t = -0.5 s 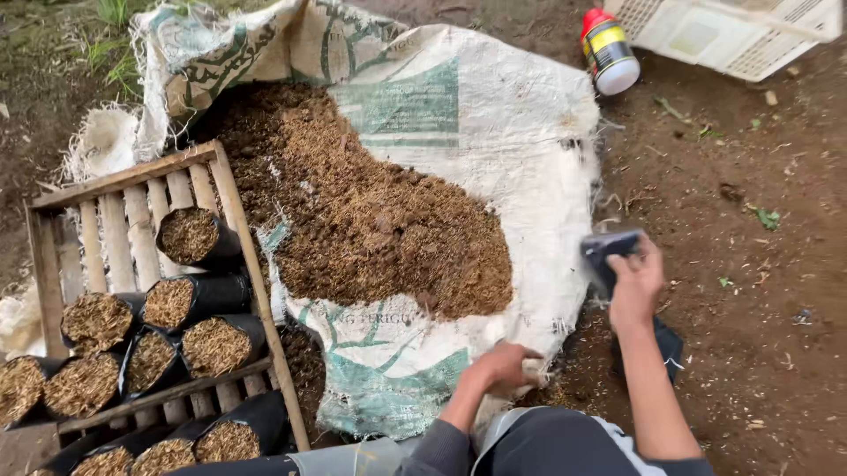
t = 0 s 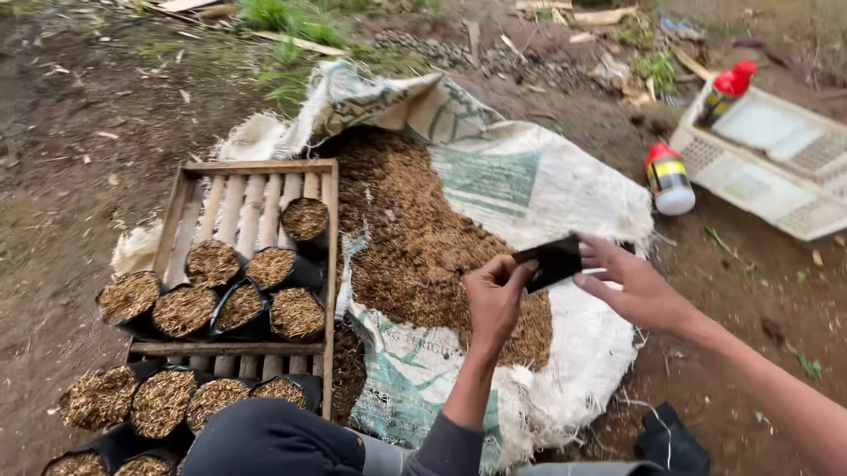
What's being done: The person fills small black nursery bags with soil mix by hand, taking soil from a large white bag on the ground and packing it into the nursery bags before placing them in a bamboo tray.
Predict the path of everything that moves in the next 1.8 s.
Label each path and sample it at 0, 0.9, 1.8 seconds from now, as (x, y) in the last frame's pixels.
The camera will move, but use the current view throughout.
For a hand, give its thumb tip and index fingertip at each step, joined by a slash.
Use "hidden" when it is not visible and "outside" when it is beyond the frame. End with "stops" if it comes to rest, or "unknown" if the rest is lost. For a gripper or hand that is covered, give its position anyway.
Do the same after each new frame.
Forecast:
empty black plastic nursery bag: (548, 262) (529, 294) (534, 256)
left hand: (536, 264)/(528, 278) (537, 265)/(531, 270) (506, 266)/(496, 250)
right hand: (582, 284)/(575, 233) (549, 289)/(564, 295) (568, 249)/(579, 256)

